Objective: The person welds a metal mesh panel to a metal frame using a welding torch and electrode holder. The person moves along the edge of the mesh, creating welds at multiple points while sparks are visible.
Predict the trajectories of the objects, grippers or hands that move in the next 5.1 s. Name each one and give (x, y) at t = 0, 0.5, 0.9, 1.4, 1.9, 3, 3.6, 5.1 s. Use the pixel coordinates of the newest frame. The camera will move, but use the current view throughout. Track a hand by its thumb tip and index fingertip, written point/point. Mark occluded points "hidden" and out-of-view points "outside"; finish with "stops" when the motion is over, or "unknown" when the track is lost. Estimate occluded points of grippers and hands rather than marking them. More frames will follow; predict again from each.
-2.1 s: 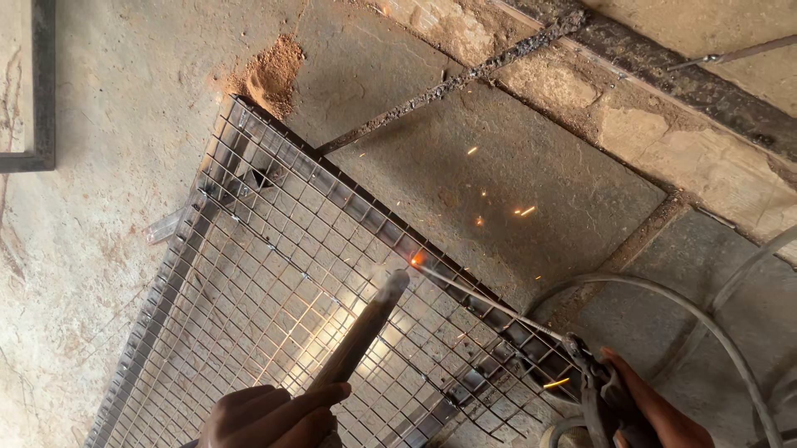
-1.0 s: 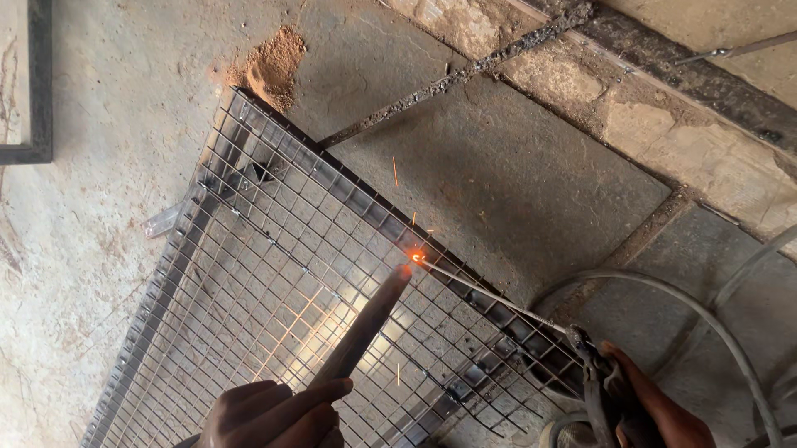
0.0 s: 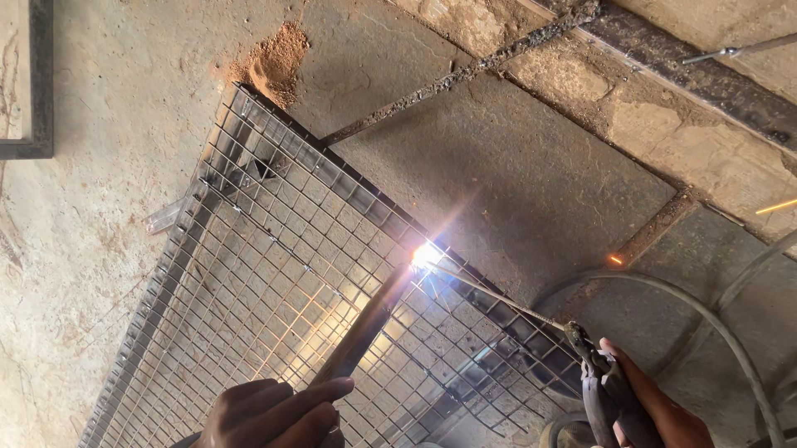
electrode holder with welding rod: (605, 386) (608, 385) (606, 381) (611, 380) (611, 378) (612, 373) (607, 371) (668, 354)
left hand: (334, 413)/(319, 414) (342, 413)/(316, 420) (337, 406)/(317, 412) (339, 404)/(318, 410) (332, 400)/(318, 411) (337, 401)/(323, 408) (334, 403)/(319, 411) (349, 404)/(326, 405)
right hand: (614, 421)/(621, 354) (618, 409)/(621, 345) (605, 426)/(622, 350) (611, 398)/(628, 345) (614, 403)/(618, 339) (605, 416)/(625, 333) (596, 412)/(619, 334) (662, 378)/(665, 321)

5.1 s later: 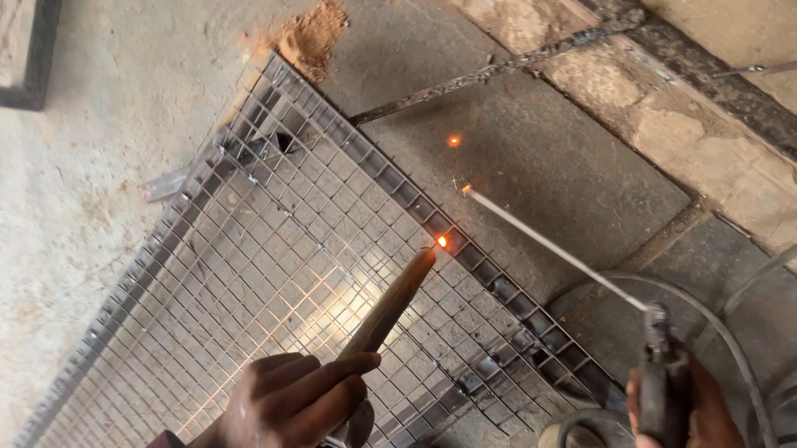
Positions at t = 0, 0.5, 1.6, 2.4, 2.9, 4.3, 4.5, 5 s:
steel chisel: (381, 319) (364, 330) (318, 252) (307, 242) (306, 240) (308, 233) stops
electrode holder with welding rod: (663, 377) (657, 327) (588, 318) (560, 305) (560, 300) (551, 295) (542, 293) (538, 291)
left hand: (371, 386)/(347, 386) (350, 365)/(363, 342) (320, 254)/(302, 267) (301, 265)/(290, 266) (300, 252)/(290, 256) (300, 256)/(289, 253) (305, 247)/(295, 249) (309, 248)/(297, 255)
right hand: (657, 399)/(661, 346) (679, 321)/(660, 303) (584, 346)/(607, 281) (551, 340)/(567, 264) (556, 336)/(570, 275) (544, 327)/(560, 260) (537, 329)/(552, 258) (534, 327)/(549, 256)

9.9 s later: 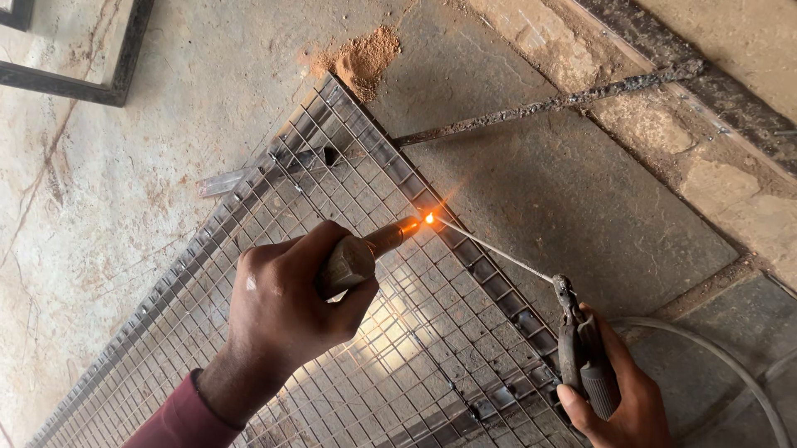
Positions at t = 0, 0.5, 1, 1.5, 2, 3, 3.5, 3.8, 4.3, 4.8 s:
electrode holder with welding rod: (579, 342) (576, 343) (581, 346) (612, 352) (598, 344) (604, 342) (617, 346) (602, 341) stops
left hand: (367, 262)/(354, 258) (372, 262)/(358, 254) (364, 256)/(353, 254) (362, 270)/(348, 266) (367, 259)/(354, 254) (381, 274)/(361, 270) (366, 261)/(351, 254) (369, 257)/(354, 255) (366, 252)/(362, 241) (359, 255)/(345, 246)
right hand: (567, 383)/(594, 313) (565, 384)/(591, 312) (569, 386)/(596, 314) (594, 389)/(622, 317) (577, 384)/(617, 303) (596, 381)/(615, 306) (598, 378)/(623, 304) (593, 376)/(616, 303) stops

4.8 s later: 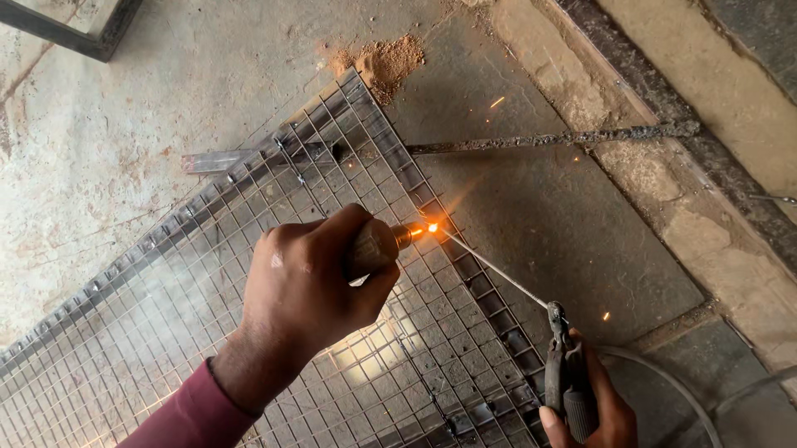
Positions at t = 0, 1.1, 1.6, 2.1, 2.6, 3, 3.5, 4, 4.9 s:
steel chisel: (384, 244) (448, 255) (467, 197) (434, 61) (348, 144) (366, 174) (376, 188) (420, 152) (435, 216)
electrode holder with welding rod: (565, 370) (607, 412) (640, 407) (723, 409) (716, 447) outside (713, 418) (727, 422) outside
left hand: (382, 257)/(371, 245) (447, 243)/(426, 256) (461, 199)/(443, 201) (418, 163)/(408, 146) (359, 137)/(337, 110) (366, 163)/(356, 147) (384, 184)/(372, 186) (434, 162)/(402, 152) (441, 270)/(405, 277)
right hand: (551, 401)/(583, 337) (582, 405)/(617, 343) (610, 431)/(643, 368) outside/(707, 392) outside/(724, 426) outside outside/(730, 392) outside/(717, 400) outside

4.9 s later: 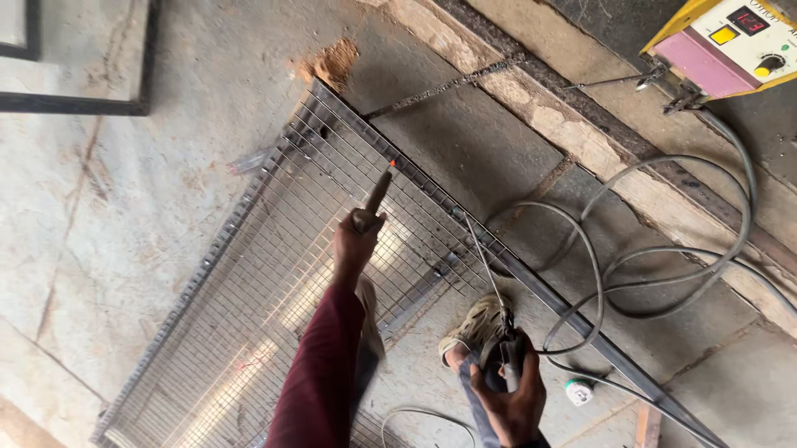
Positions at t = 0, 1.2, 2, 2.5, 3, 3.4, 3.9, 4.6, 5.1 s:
steel chisel: (375, 199) (346, 173) (354, 182) (358, 179) (356, 176) (354, 174) (353, 178) (356, 168) (356, 167)
electrode holder with welding rod: (511, 351) (418, 272) (413, 239) (418, 241) (426, 238) (428, 235) (421, 229) stops
left hand: (384, 217)/(374, 225) (344, 187)/(335, 179) (348, 200)/(346, 187) (347, 196)/(343, 179) (346, 192)/(343, 182) (344, 192)/(343, 173) (346, 195)/(338, 199) (345, 188)/(343, 170) (346, 185)/(343, 168)
right hand: (473, 368)/(522, 330) (390, 288)/(436, 259) (388, 252)/(430, 228) (394, 253)/(432, 233) (406, 244)/(431, 234) (409, 244)/(436, 227) (401, 236)/(429, 222) stops

